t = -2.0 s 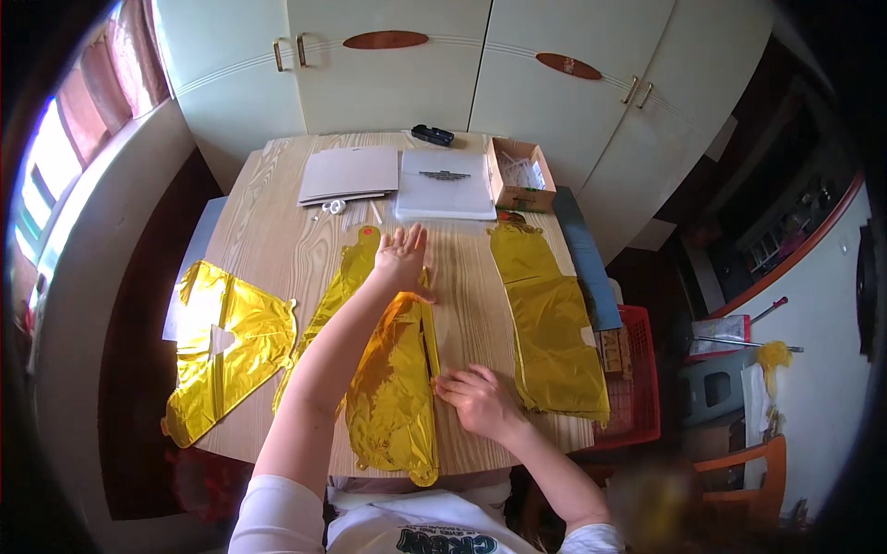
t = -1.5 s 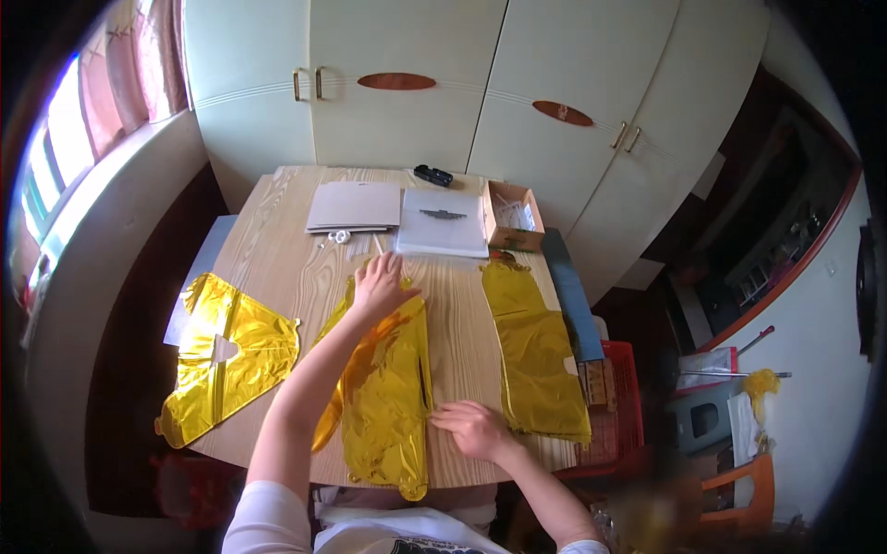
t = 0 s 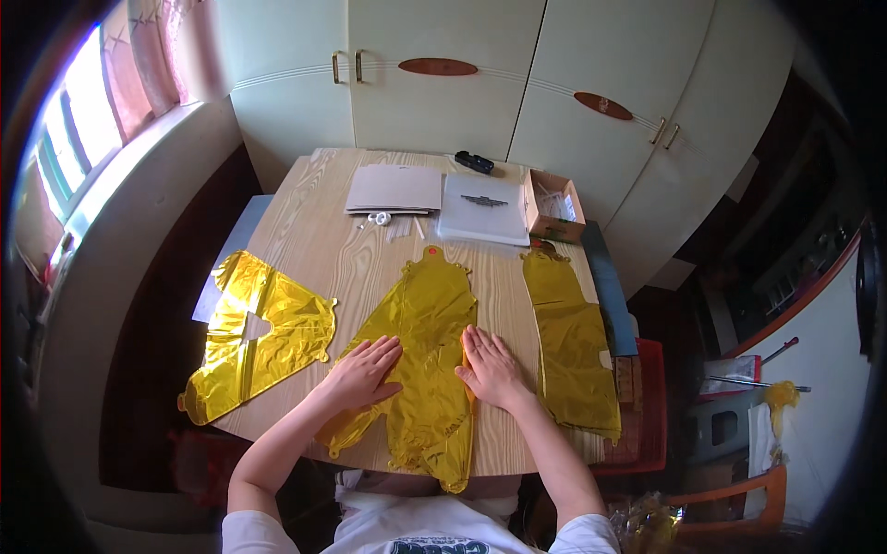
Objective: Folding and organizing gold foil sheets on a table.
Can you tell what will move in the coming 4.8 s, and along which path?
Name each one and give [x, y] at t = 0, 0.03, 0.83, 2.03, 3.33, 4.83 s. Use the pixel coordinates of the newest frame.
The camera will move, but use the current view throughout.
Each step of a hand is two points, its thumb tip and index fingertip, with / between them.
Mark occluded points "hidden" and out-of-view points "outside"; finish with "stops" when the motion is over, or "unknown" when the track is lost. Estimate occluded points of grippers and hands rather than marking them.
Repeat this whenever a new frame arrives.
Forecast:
gold foil letter balloon: [423, 360] [423, 360] [423, 360] [427, 359] [441, 361] [441, 365]
left hand: [399, 388]/[396, 344] [400, 388]/[397, 344] [406, 395]/[398, 351] [367, 405]/[352, 366] [451, 417]/[435, 392] [413, 362]/[416, 306]
right hand: [456, 367]/[468, 330] [456, 367]/[468, 330] [448, 379]/[464, 330] [408, 378]/[397, 352] [428, 358]/[435, 339] [443, 379]/[432, 374]

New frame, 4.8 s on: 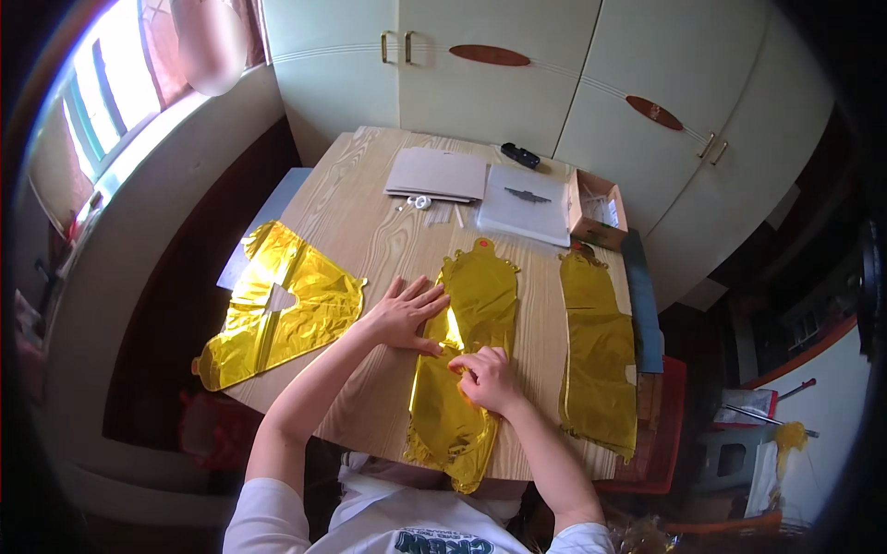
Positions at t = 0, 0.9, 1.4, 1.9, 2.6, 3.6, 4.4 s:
left hand: [437, 352]/[447, 294] [424, 384]/[441, 324] [419, 403]/[443, 335] [426, 385]/[438, 334] [418, 402]/[440, 337] [409, 414]/[434, 335] [418, 405]/[424, 356]
right hand: [466, 373]/[456, 366] [470, 374]/[458, 365] [470, 374]/[458, 365] [471, 374]/[458, 366] [471, 374]/[459, 365] [430, 409]/[419, 390] [427, 414]/[422, 401]

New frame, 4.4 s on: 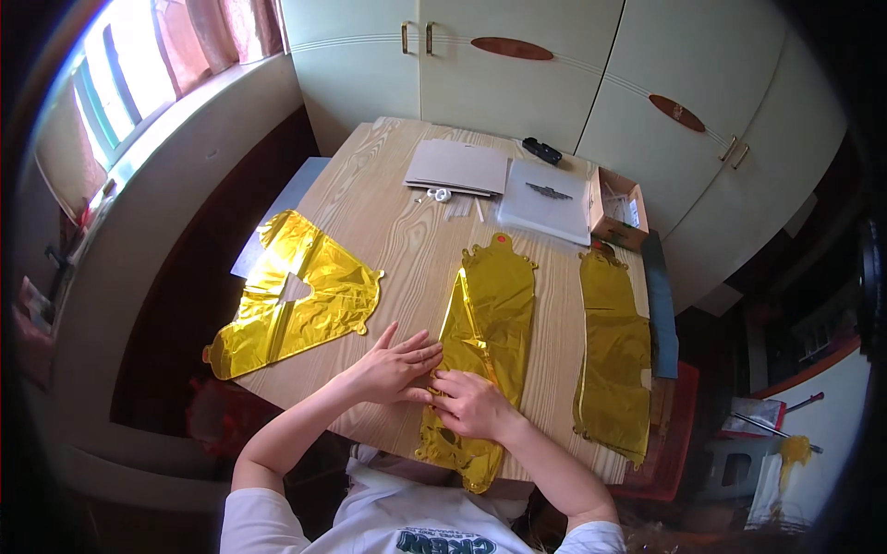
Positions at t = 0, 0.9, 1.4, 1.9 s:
left hand: [431, 402]/[438, 352] [471, 335]/[455, 283] [464, 300]/[456, 263] [462, 290]/[459, 256]

